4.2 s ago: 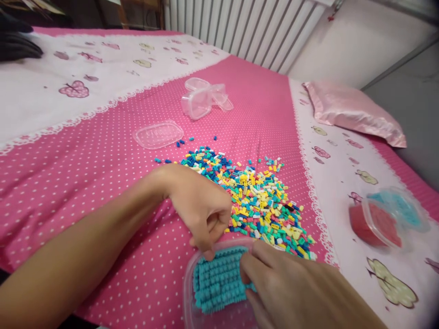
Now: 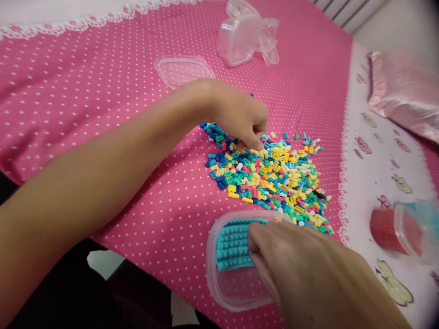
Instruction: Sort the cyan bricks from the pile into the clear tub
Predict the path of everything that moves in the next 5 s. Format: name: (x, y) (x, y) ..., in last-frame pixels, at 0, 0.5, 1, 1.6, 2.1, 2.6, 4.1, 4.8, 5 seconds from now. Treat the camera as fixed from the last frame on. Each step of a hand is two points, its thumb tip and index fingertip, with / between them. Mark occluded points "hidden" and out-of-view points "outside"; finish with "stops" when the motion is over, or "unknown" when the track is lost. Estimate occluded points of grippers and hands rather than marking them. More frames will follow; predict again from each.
left hand: (255, 153)/(241, 152) (254, 153)/(239, 152) (255, 153)/(239, 152) (255, 153)/(239, 153) (256, 150)/(238, 146) (257, 146)/(245, 146) (267, 146)/(266, 151) (274, 155)/(271, 154) (272, 157)/(270, 157)

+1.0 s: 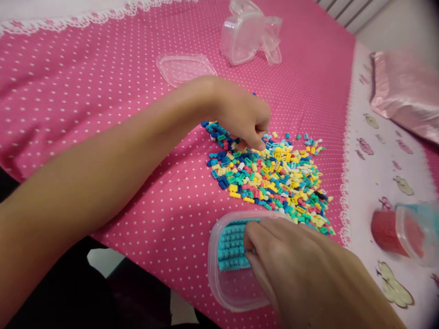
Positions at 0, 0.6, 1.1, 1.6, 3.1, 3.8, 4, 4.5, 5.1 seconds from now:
left hand: (257, 152)/(240, 152) (257, 152)/(240, 153) (258, 150)/(240, 145) (259, 145)/(247, 145) (269, 146)/(268, 151) (276, 155)/(273, 154) (274, 156)/(272, 157) (297, 152)/(293, 152) (317, 163)/(304, 149)

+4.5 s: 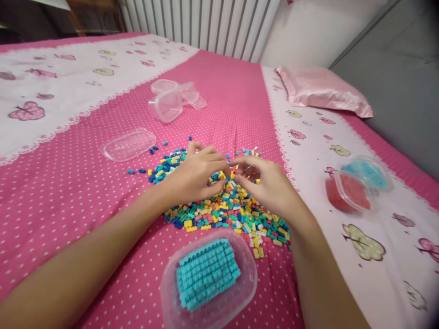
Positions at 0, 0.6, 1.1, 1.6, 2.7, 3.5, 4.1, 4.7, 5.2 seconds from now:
left hand: (225, 181)/(226, 179) (234, 187)/(227, 178) (230, 187)/(222, 183) (228, 188)/(219, 186) (217, 190)/(210, 186) (220, 187)/(212, 185) (218, 184)/(212, 184) (218, 184)/(212, 184) (213, 178)/(210, 181)
right hand: (235, 177)/(226, 169) (231, 184)/(229, 181) (229, 189)/(228, 185) (234, 188)/(232, 182) (246, 274)/(227, 288) (245, 276)/(226, 289) (239, 274)/(225, 285) (239, 269)/(231, 284) (236, 254)/(241, 260)

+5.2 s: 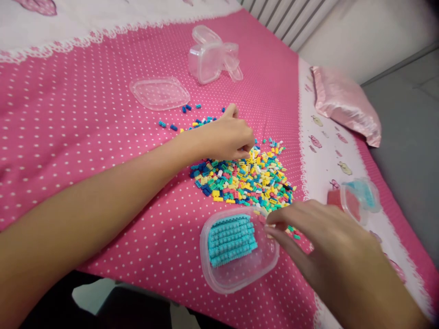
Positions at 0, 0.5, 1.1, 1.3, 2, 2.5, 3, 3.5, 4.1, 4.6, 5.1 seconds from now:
small cyan brick: hidden hidden hidden hidden hidden hidden hidden (273, 158) (265, 217) (253, 234) (251, 232)
left hand: (243, 153)/(237, 156) (243, 148)/(242, 149) (251, 155)/(244, 158) (254, 167)/(248, 166) (235, 126)/(234, 124) (240, 136)/(238, 137) (249, 141)/(244, 140) (274, 164)/(271, 159) (256, 160)/(262, 150) (254, 158)/(260, 149) (252, 157)/(261, 150)
right hand: (271, 224)/(272, 229) (265, 153)/(257, 154) (283, 156)/(272, 152) (283, 165)/(278, 159) (272, 155)/(267, 144) (262, 161)/(257, 151) (270, 159)/(263, 150) (272, 161)/(279, 160) (271, 211)/(271, 212) (263, 230)/(259, 235) (262, 226)/(258, 234)

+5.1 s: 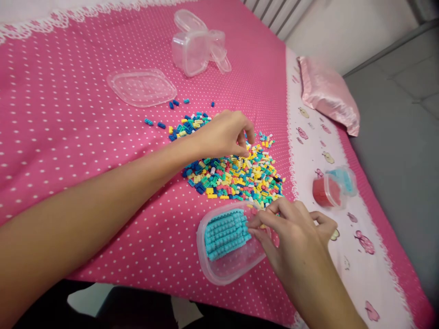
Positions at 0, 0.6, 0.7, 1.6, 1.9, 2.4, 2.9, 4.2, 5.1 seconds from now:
small cyan brick: hidden hidden hidden hidden (256, 196) (251, 208) hidden hidden hidden
left hand: (244, 154)/(252, 146) (244, 155)/(251, 147) (244, 155)/(251, 148) (259, 176)/(266, 165) (264, 198)/(265, 184) (257, 208)/(259, 187) (250, 205)/(261, 191) stops
right hand: (256, 219)/(251, 227) (260, 219)/(253, 228) (259, 219)/(253, 228) (277, 207)/(279, 197) (265, 200)/(265, 195) (258, 214)/(254, 211) unknown

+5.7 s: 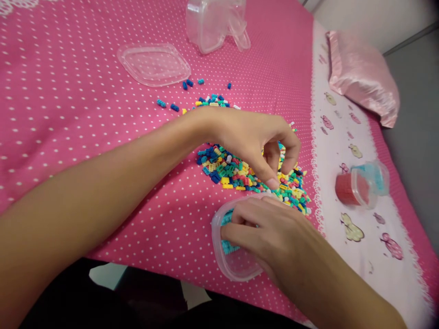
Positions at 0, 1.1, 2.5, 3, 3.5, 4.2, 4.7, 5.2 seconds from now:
left hand: (269, 196)/(284, 178) (271, 190)/(281, 178) (265, 140)/(259, 141) (253, 151)/(255, 145) (245, 135)/(246, 141) (239, 119)/(238, 121) (250, 129)/(253, 126) (247, 135)/(249, 133)
right hand: (234, 228)/(230, 244) (234, 232)/(232, 247) (289, 147)/(283, 145) (284, 150)/(276, 148) (264, 158)/(258, 150) (263, 157)/(257, 142) (257, 157)/(254, 142) (256, 155)/(254, 140)

